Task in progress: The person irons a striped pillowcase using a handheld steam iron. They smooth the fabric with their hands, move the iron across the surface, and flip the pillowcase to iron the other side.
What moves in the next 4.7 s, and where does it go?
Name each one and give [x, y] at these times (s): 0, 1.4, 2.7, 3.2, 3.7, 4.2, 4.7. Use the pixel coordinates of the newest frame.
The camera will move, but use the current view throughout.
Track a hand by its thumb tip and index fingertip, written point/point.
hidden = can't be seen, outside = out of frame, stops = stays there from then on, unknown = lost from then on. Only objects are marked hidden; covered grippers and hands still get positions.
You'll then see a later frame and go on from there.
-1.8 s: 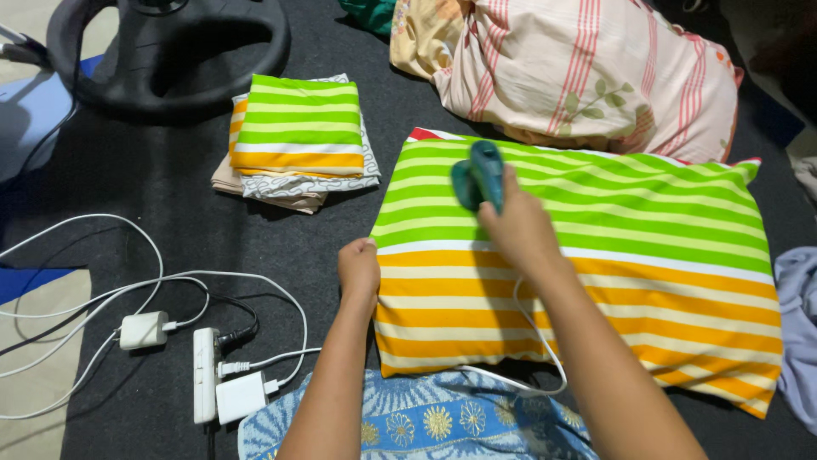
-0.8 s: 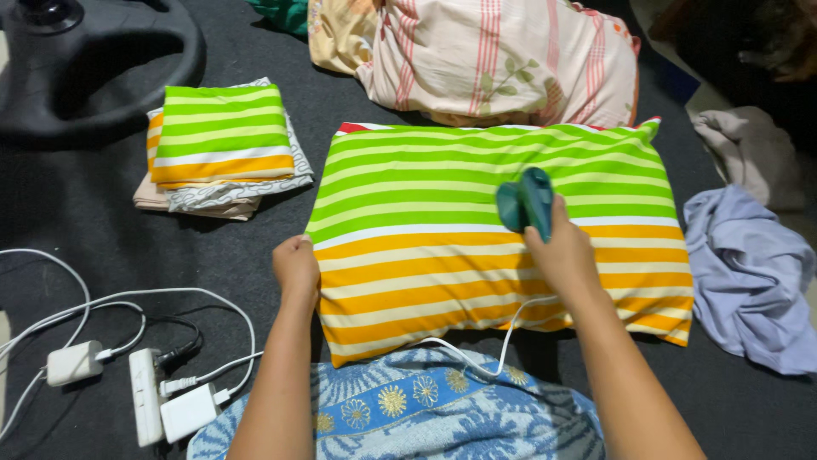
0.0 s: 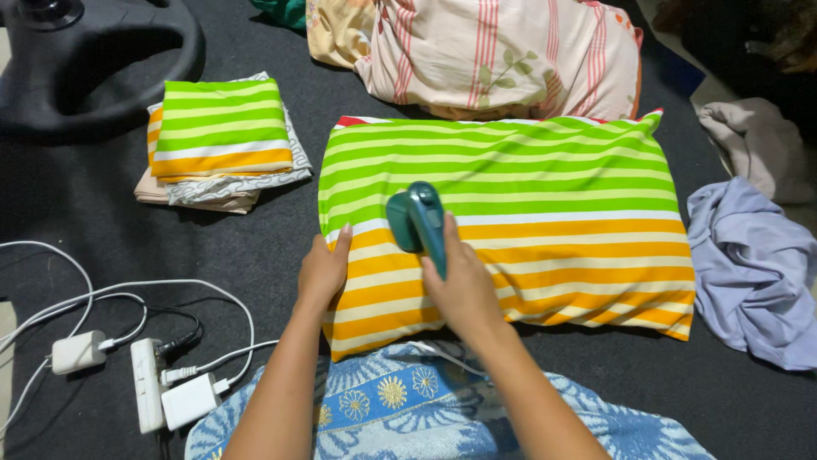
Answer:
teal handheld steam iron: [420, 224] [560, 275] [367, 302] [530, 247] [499, 190] [451, 200] [529, 219]
pillow in green and orange striped pillowcase: [504, 227] [493, 219] [497, 217] [490, 219] [491, 228] stops
left hand: [347, 229]/[331, 243] [351, 251]/[333, 224] [306, 277]/[301, 277] [325, 232]/[312, 206] [403, 254]/[387, 211] unknown
right hand: [428, 262]/[455, 213] [543, 307]/[591, 274] [388, 356]/[386, 291] [517, 280]/[559, 237] [498, 225]/[527, 176] [456, 234]/[482, 183] [525, 249]/[559, 204]

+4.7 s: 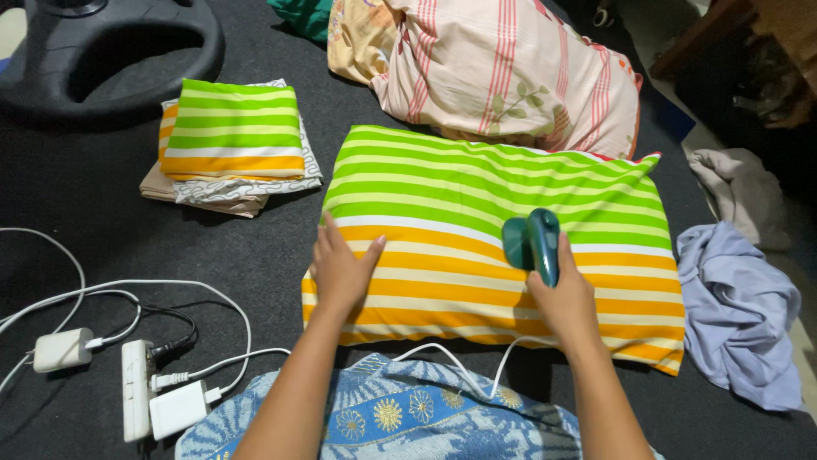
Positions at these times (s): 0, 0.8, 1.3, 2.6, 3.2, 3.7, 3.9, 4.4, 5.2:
teal handheld steam iron: [536, 244] [433, 189] [454, 215] [554, 177] [554, 194] [495, 241] [531, 247] [549, 267] [524, 293]
left hand: [383, 242]/[331, 212] [375, 246]/[357, 207] [371, 245]/[353, 210] [401, 256]/[384, 217] [397, 254]/[381, 215] [431, 242]/[426, 208] [455, 242]/[452, 210] stops
right hand: [531, 273]/[565, 231] [441, 225]/[461, 174] [461, 245]/[486, 195] [542, 196]/[575, 162] [550, 219]/[577, 176] [508, 276]/[527, 225] [533, 282]/[560, 232] [545, 303]/[582, 261] [521, 335]/[555, 285]

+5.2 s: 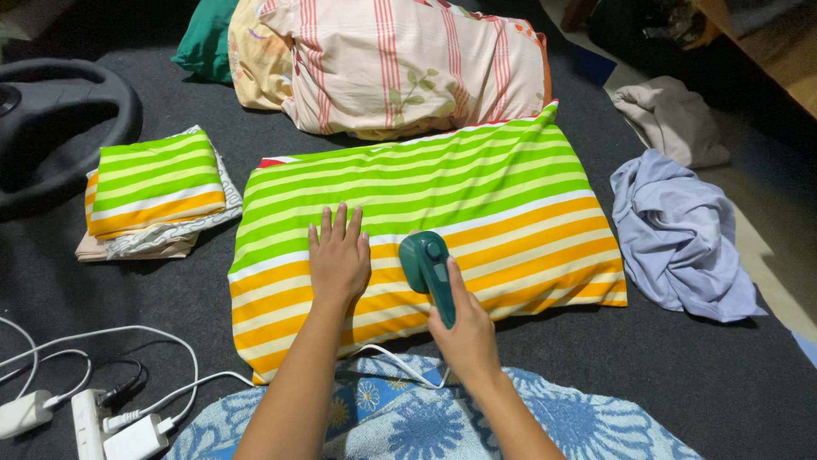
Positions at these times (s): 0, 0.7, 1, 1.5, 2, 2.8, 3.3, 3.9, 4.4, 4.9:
teal handheld steam iron: [429, 270] [443, 280] [536, 261] [430, 300] [530, 287] [591, 284] [564, 238] [559, 227] [567, 199] [404, 221]
left hand: [364, 236]/[357, 208] [364, 235]/[357, 207] [363, 235]/[356, 207] [362, 234]/[355, 206] [362, 235]/[356, 206] [366, 235]/[358, 207] [365, 236]/[358, 208] [342, 265]/[333, 234] [331, 282]/[307, 246] [338, 287]/[309, 244]
right hand: [434, 310]/[455, 255] [449, 325]/[472, 272] [524, 296]/[562, 259] [431, 347]/[462, 292] [511, 319]/[557, 286] [566, 304]/[622, 299] [549, 268]/[599, 241] [551, 256]/[594, 223] [550, 226]/[593, 197] [421, 253]/[433, 201]

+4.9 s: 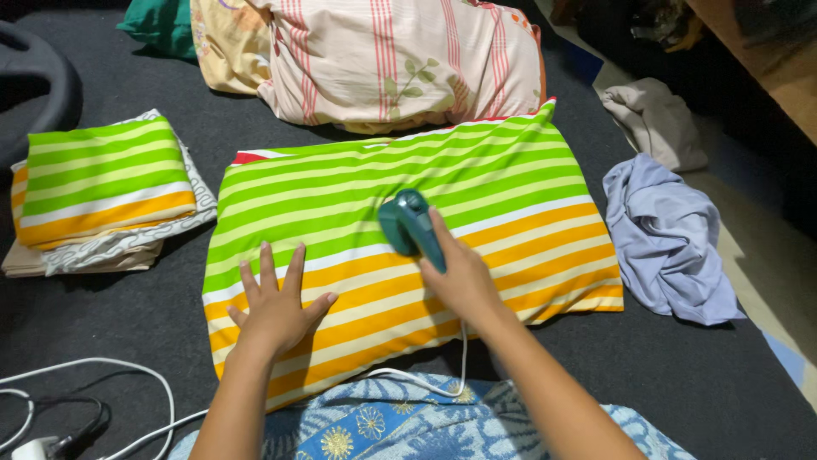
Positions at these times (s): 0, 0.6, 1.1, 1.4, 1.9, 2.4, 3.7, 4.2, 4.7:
teal handheld steam iron: [411, 226] [446, 210] [379, 185] [419, 163] [365, 161] [505, 135] [511, 163] [361, 205] [349, 202]
left hand: [336, 297]/[301, 248] [320, 278]/[291, 239] [328, 285]/[287, 236] [330, 286]/[288, 235] [330, 287]/[288, 234] [329, 286]/[286, 235] [326, 286]/[284, 235] [286, 265]/[251, 234] [287, 264]/[253, 237]
right hand: [429, 262]/[442, 206] [456, 241]/[471, 188] [391, 211]/[397, 166] [415, 187]/[435, 140] [381, 184]/[380, 136] [491, 156]/[521, 118] [509, 184]/[531, 151] [367, 241]/[387, 187] [350, 235]/[373, 182]

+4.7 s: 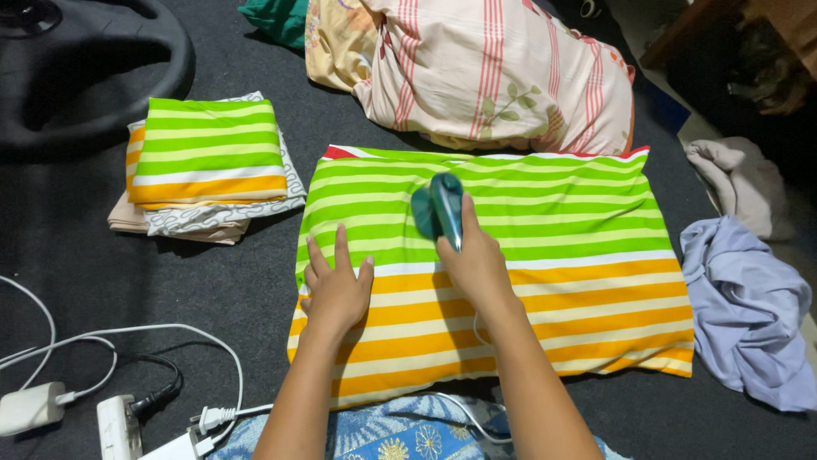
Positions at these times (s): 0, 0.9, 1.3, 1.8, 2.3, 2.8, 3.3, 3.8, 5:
teal handheld steam iron: [440, 210] [456, 226] [455, 216] [430, 183] [416, 189] [421, 193] [422, 226] stops
white iron plug with cord: [216, 417] [216, 417] [216, 417] [216, 417] [216, 417] [216, 417] [216, 417] [196, 411] [152, 434]
white power strip: [117, 429] [117, 429] [117, 429] [117, 429] [117, 429] [117, 429] [117, 429] outside [116, 450]
left hand: [371, 261]/[340, 228] [370, 263]/[340, 229] [370, 263]/[337, 229] [365, 258]/[312, 234] [365, 259]/[311, 233] [318, 253]/[304, 232] [157, 317]/[165, 305] [39, 412]/[55, 391] [102, 439]/[106, 425]
right hand: [442, 244]/[470, 194] [457, 261]/[486, 210] [459, 254]/[485, 200] [434, 215]/[457, 166] [420, 224]/[444, 172] [387, 251]/[398, 221] [250, 436]/[257, 415] [213, 420]/[213, 407] [174, 427]/[175, 420]

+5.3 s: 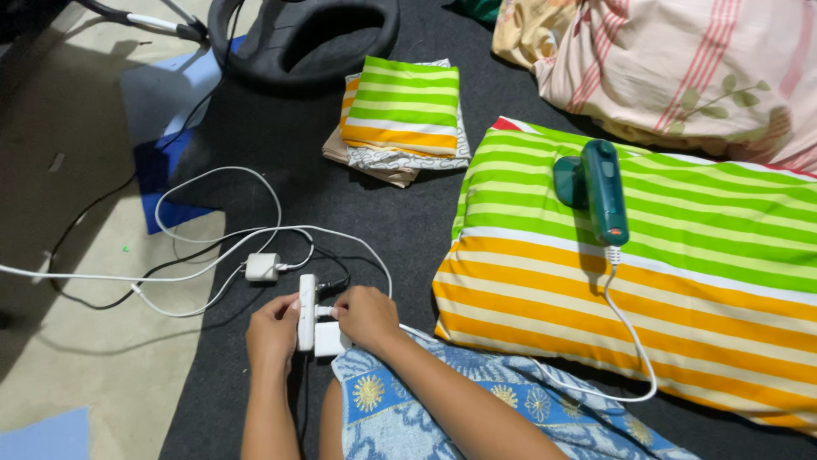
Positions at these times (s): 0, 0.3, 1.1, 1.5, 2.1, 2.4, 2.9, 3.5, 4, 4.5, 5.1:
teal handheld steam iron: [597, 190] [597, 190] [525, 157] [525, 146] [529, 150] [548, 134] [598, 155] [697, 185] [754, 203] [752, 211] [686, 199]
left hand: [297, 304]/[298, 297] [340, 259]/[340, 245] [478, 224]/[464, 213] [476, 222]/[464, 215] [473, 220]/[465, 218] [473, 222]/[464, 217] [496, 219]/[489, 190] [522, 237]/[521, 199] [525, 241]/[524, 205] [471, 294]/[458, 283] [426, 318]/[405, 289]
right hand: [334, 314]/[337, 312] [415, 267]/[422, 265] [537, 184]/[556, 130] [535, 176]/[554, 121] [541, 179]/[551, 123] [548, 166]/[570, 110] [596, 189]/[626, 134] [676, 209]/[731, 170] [729, 229]/[786, 193] [723, 237]/[778, 199] [665, 231]/[707, 188]

